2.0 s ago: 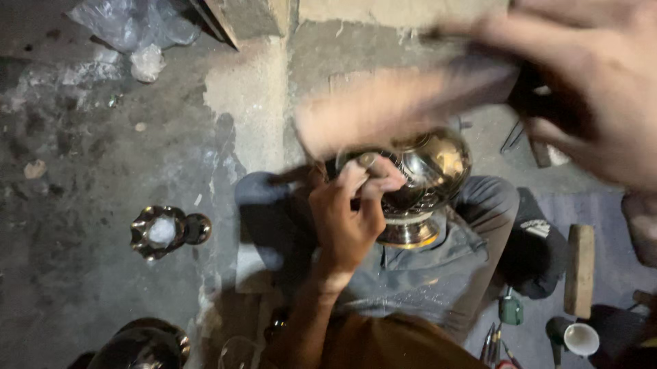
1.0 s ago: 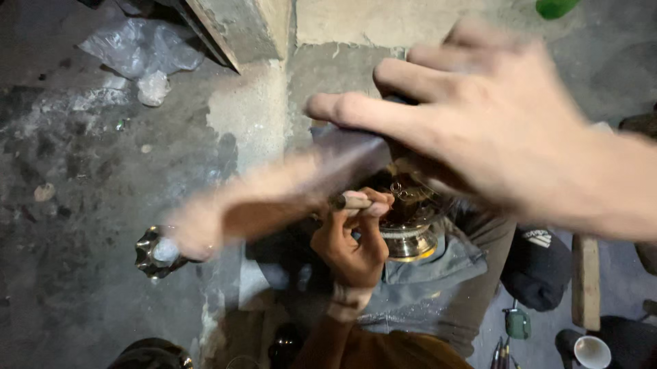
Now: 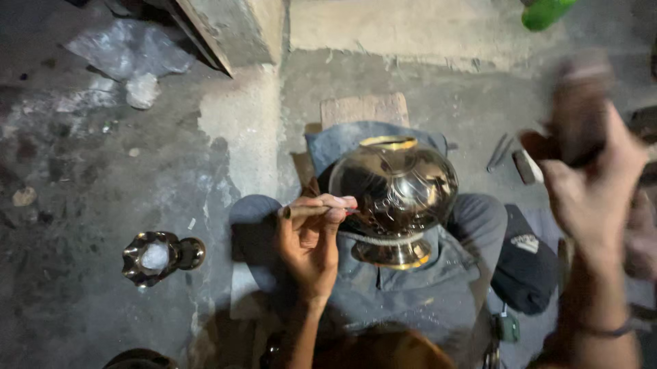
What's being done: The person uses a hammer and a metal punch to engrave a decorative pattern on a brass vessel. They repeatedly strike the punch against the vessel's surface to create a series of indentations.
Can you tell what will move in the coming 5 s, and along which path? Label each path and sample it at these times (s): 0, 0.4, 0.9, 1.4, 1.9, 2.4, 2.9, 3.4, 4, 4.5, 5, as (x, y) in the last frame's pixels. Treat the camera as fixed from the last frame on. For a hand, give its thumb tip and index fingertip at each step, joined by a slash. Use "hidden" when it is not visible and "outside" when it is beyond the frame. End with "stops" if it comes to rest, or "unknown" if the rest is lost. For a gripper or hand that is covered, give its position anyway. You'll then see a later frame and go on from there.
wooden mallet stick: (580, 118) (543, 210) (531, 103) (398, 147) (407, 140) (419, 135) (449, 129) (477, 126) (568, 141) (609, 163) (488, 190)
metal engraving punch: (316, 211) (367, 190) (381, 178) (386, 184) (396, 184) (406, 174) (415, 171) (421, 174) (423, 182) (429, 196) (422, 194)
left hand: (337, 212)/(321, 208) (379, 198)/(372, 194) (382, 184)/(388, 187) (382, 187)/(383, 186) (392, 188)/(400, 195) (399, 183)/(400, 175) (399, 185)/(408, 160) (403, 184)/(416, 165) (410, 199)/(433, 179) (401, 200)/(435, 187) (402, 200)/(425, 190)
right hand: (530, 153)/(549, 124) (492, 210)/(508, 207) (527, 144)/(552, 100) (465, 131)/(400, 94) (478, 150)/(421, 100) (503, 135)/(449, 96) (509, 165)/(479, 81) (522, 176)/(514, 97) (536, 176)/(510, 124) (542, 184)/(549, 176) (515, 220)/(517, 158)

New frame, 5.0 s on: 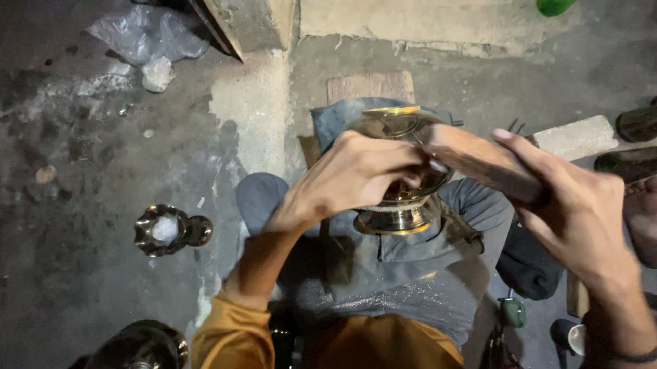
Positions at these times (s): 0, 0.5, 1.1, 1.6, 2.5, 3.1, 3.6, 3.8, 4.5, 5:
wooden mallet stick: (493, 166) (541, 187) (420, 72) (419, 86) (546, 71) (559, 122) (525, 158) (534, 160) (568, 93) (475, 115)
metal engraving punch: (425, 167) (380, 146) (382, 144) (395, 145) (417, 154) (428, 163) (436, 175) (440, 180) (404, 144) (414, 149)
left hand: (405, 174)/(427, 162) (389, 160)/(384, 157) (389, 152)/(387, 149) (395, 155)/(396, 158) (403, 163)/(408, 149) (404, 169)/(421, 156) (413, 181)/(434, 165) (413, 188)/(432, 170) (397, 154)/(405, 148) (405, 162)/(410, 151)
right hand: (521, 198)/(522, 131) (497, 198)/(515, 190) (481, 109)/(465, 62) (475, 104)/(416, 34) (533, 151)/(543, 46) (559, 208)/(547, 143) (553, 240)/(528, 152) (521, 225)/(523, 143) (511, 156)/(517, 145) (539, 137)/(531, 77)

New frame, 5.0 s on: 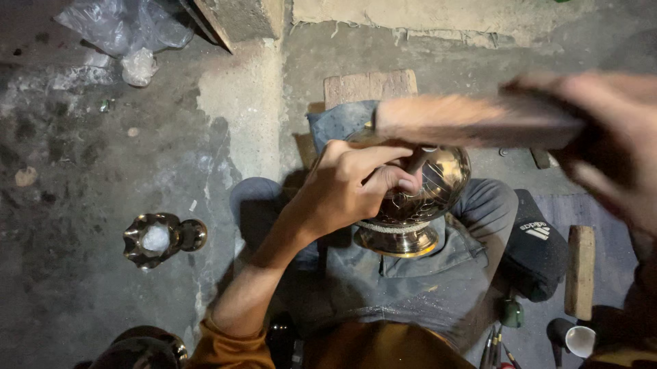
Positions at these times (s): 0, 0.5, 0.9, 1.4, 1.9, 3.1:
wooden mallet stick: (483, 121) (459, 121) (442, 121) (434, 124) (381, 125) (301, 197)
metal engraving punch: (418, 161) (410, 165) (406, 163) (391, 168) (371, 178) (364, 198)
left hand: (408, 175)/(413, 162) (400, 169)/(408, 162) (398, 168)/(397, 167) (383, 167)/(396, 168) (374, 179)/(380, 184) (375, 195)/(373, 194)
right hand: (551, 148)/(546, 83) (531, 144)/(496, 64) (530, 143)/(487, 89) (508, 126)/(483, 66) (498, 119)/(426, 88) (427, 144)/(348, 118)

